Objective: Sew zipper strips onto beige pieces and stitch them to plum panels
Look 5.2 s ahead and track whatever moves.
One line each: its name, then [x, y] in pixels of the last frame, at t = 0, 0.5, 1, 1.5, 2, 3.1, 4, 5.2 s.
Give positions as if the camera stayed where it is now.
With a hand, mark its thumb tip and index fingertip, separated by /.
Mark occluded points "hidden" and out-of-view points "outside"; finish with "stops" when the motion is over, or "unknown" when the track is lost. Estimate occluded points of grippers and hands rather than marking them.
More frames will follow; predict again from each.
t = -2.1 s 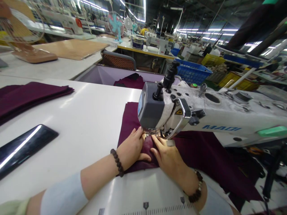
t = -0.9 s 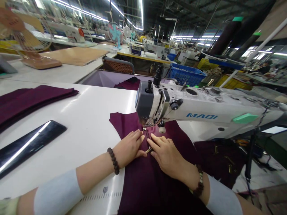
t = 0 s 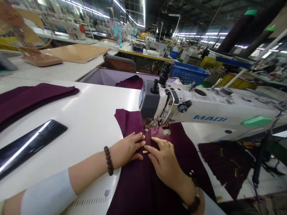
plum panel with sewn-in zipper: [150, 170] [159, 169] [176, 161] [175, 171] [170, 174] [162, 190] [156, 177] [151, 168]
left hand: [143, 159]/[146, 144] [122, 214]/[142, 210] [146, 207]/[147, 192] outside outside outside/[155, 185] [146, 202]/[151, 176] [144, 184]/[151, 164]
right hand: [151, 153]/[144, 147] [164, 207]/[155, 180] [182, 210]/[172, 186] outside/[171, 194] outside/[168, 188] [161, 167]/[150, 155] [154, 155]/[149, 142] [158, 160]/[151, 145]

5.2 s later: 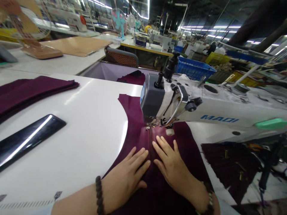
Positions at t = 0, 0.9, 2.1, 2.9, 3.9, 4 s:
plum panel with sewn-in zipper: [152, 167] [152, 146] [153, 139] [153, 159] [152, 155] [153, 155]
left hand: [144, 183]/[152, 163] [145, 147]/[150, 138] [144, 136]/[148, 133] [152, 155]/[147, 132] [152, 147]/[147, 130] [152, 147]/[148, 132]
right hand: [158, 159]/[152, 144] [154, 135]/[151, 131] [157, 126]/[156, 129] [155, 142]/[151, 131] [153, 138]/[149, 131] [153, 137]/[150, 130]

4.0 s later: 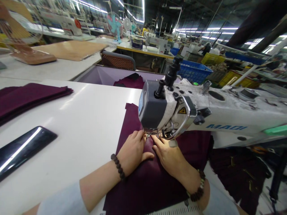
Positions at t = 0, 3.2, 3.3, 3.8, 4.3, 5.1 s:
beige fabric piece: hidden outside [182, 197] [173, 176] [171, 175] [182, 191]
left hand: [153, 157]/[148, 140] outside outside/[172, 206] outside/[162, 195] [140, 203]/[142, 204] [142, 163]/[152, 155]
right hand: [155, 146]/[150, 138] [233, 178]/[206, 169] [197, 168]/[182, 160] outside/[180, 211] [185, 200]/[187, 213] [166, 195]/[153, 177]

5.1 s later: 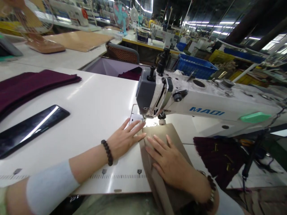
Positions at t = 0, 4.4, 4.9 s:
beige fabric piece: [167, 161] hidden [165, 155]
plum zipper strip: hidden [222, 148] [143, 150]
right hand: [153, 163]/[145, 150] [236, 145]/[228, 139] [144, 165]/[136, 161]

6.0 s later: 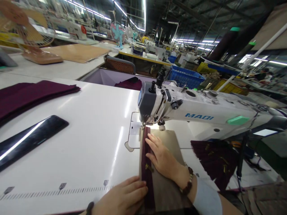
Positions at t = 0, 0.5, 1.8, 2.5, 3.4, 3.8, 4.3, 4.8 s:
beige fabric piece: [165, 167] [165, 169] [165, 159] [165, 162] [165, 161] [164, 158] [162, 141] [162, 141]
plum zipper strip: [147, 167] [147, 169] [148, 160] [148, 163] [148, 163] [146, 160] [146, 147] [146, 147]
plain plum fabric panel: [27, 96] [27, 96] [27, 96] [27, 96] [27, 96] [27, 96] outside outside
left hand: [145, 198]/[150, 193] [145, 198]/[151, 202] [142, 147]/[147, 135] [143, 165]/[146, 154] [148, 176]/[149, 162] [135, 166]/[138, 154] outside outside

